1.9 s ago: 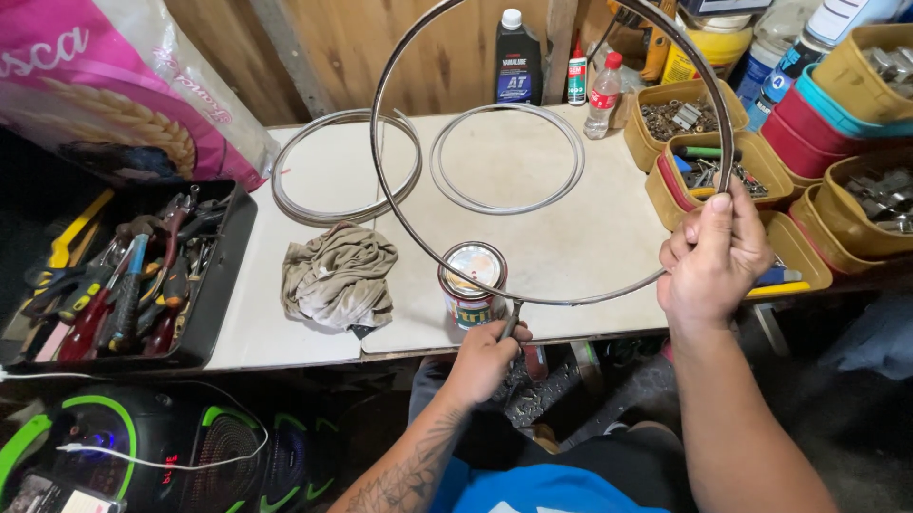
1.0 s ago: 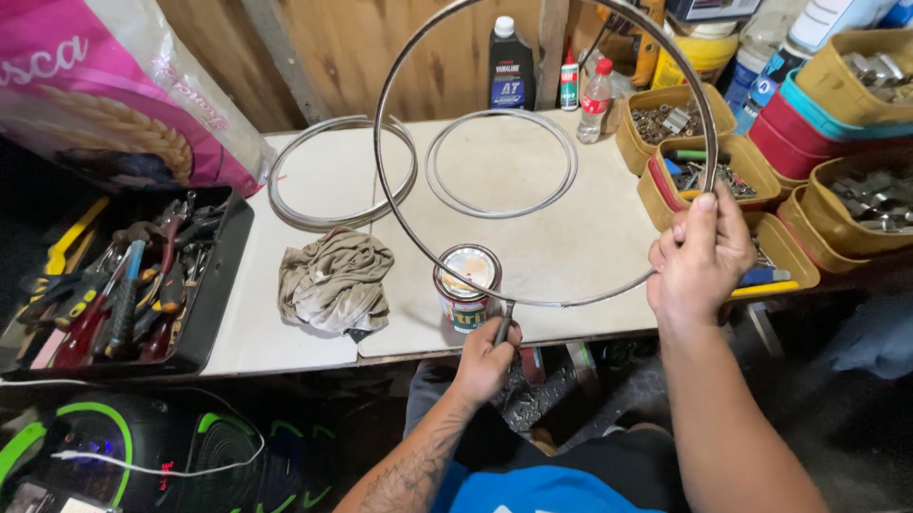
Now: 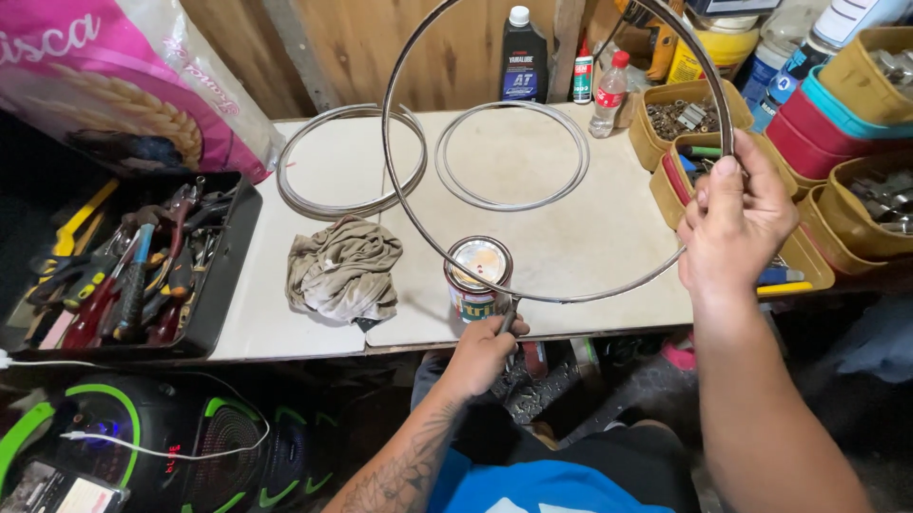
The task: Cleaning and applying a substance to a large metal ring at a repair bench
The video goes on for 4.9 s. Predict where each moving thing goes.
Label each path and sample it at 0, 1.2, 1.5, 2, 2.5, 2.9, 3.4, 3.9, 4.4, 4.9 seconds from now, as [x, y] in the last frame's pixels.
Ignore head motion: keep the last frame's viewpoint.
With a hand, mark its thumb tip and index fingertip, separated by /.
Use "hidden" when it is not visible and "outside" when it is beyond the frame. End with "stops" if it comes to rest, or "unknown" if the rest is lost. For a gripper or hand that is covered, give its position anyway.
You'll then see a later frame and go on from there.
right hand: [726, 162]/[736, 135] [732, 171]/[738, 145] [729, 175]/[737, 150] [731, 177]/[739, 152] [727, 178]/[736, 155] [725, 181]/[732, 157] [722, 185]/[732, 160] [725, 189]/[735, 163] [720, 188]/[730, 163] [717, 192]/[728, 166]

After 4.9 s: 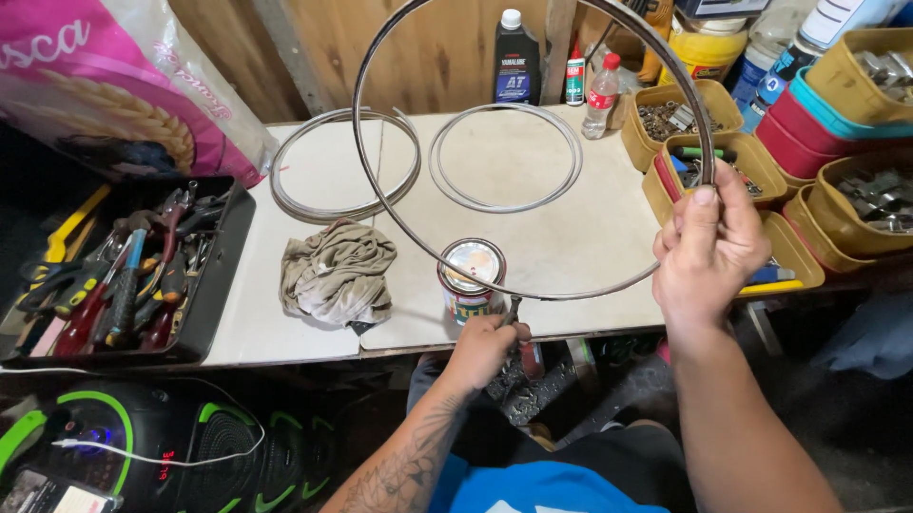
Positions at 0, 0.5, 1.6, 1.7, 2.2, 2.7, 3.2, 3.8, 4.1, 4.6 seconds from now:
small metal pliers: [511, 316] [508, 314] [511, 319] [513, 318] [506, 325] [509, 324] [516, 319] [514, 311] [513, 316] [505, 334]
left hand: [513, 335]/[528, 338] [513, 331]/[524, 339] [514, 336]/[533, 350] [513, 335]/[531, 338] [513, 341]/[518, 347] [510, 342]/[529, 343] [516, 341]/[531, 347] [514, 331]/[527, 345] [515, 336]/[521, 350] [507, 357]/[528, 356]

